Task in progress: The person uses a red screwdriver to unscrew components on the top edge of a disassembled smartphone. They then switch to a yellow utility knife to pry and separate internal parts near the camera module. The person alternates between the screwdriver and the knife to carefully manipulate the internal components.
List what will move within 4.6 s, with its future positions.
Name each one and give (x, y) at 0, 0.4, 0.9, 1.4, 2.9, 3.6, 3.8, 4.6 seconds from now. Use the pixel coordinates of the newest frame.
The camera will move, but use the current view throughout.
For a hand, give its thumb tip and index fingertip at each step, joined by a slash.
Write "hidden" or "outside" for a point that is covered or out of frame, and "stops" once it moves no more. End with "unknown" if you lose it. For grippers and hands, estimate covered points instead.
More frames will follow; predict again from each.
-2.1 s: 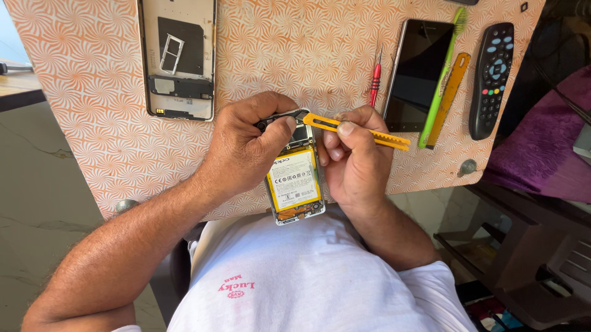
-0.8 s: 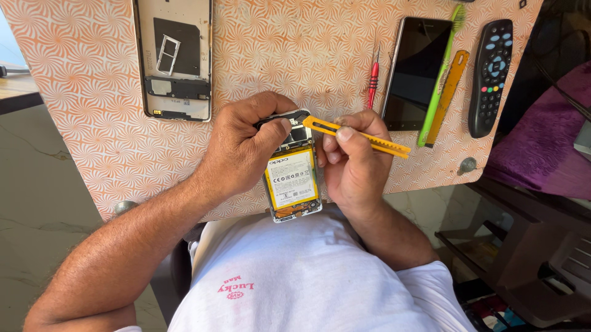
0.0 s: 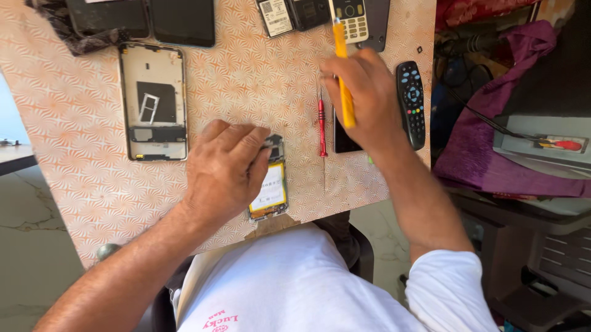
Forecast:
opened smartphone with exposed battery: (268, 179) (268, 187) (268, 187) (268, 187) (262, 165) (267, 179) stops
yellow utility knife: (344, 74) (326, 66) (320, 87) (217, 95) (296, 135) (311, 135) (313, 137) (315, 132)
left hand: (265, 150)/(265, 130) (209, 139)/(200, 127) (96, 142)/(80, 138) (96, 139)/(72, 138) (249, 216)/(237, 179) (255, 169)/(263, 157) (251, 168)/(261, 155) (249, 165)/(258, 145)
right hand: (324, 79)/(328, 66) (306, 68)/(312, 64) (309, 91)/(309, 83) (191, 111)/(199, 102) (275, 144)/(281, 128) (286, 155)/(296, 131) (293, 158)/(299, 131) (295, 152)/(303, 123)

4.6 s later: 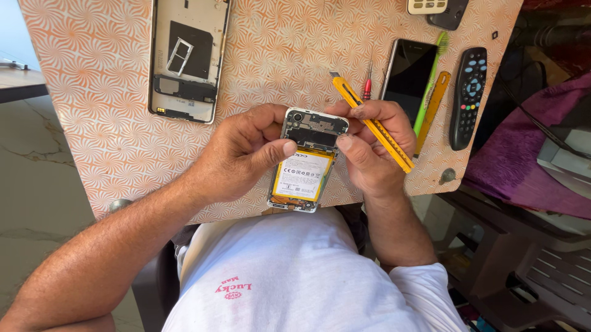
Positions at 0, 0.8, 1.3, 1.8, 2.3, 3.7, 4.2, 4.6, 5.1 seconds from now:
opened smartphone with exposed battery: (307, 160) (306, 166) (306, 164) (306, 162) (306, 162) (283, 148) (288, 159) stops
yellow utility knife: (372, 124) (373, 135) (372, 133) (370, 134) (383, 135) (356, 140) stops
red precision screwdriver: (368, 88) (368, 88) (368, 88) (368, 88) (368, 88) (357, 138) (422, 166) (360, 155) (354, 146)
left hand: (292, 147)/(305, 126) (293, 146)/(305, 126) (291, 145)/(305, 124) (293, 145)/(306, 124) (293, 144)/(305, 125) (263, 127)/(269, 108) (290, 137)/(292, 120) (291, 140)/(289, 129) (292, 141)/(288, 128)
right hand: (345, 141)/(360, 110) (344, 151)/(361, 127) (345, 150)/(359, 122) (343, 150)/(358, 123) (371, 147)/(375, 121) (335, 157)/(342, 141) (419, 181)/(425, 155) (364, 156)/(418, 144) (359, 151)/(408, 131)

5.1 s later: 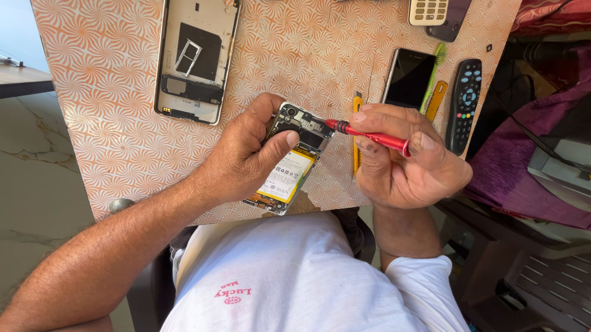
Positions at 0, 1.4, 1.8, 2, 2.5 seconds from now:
red precision screwdriver: (365, 136) (341, 128) (327, 133) (327, 134) (332, 130)
left hand: (296, 138)/(292, 126) (299, 134)/(277, 126) (290, 152)/(265, 139) (287, 153)/(264, 141) (289, 150)/(266, 144)
right hand: (364, 145)/(414, 123) (345, 134)/(363, 128) (329, 141)/(334, 136) (331, 152)/(337, 141) (334, 145)/(345, 133)

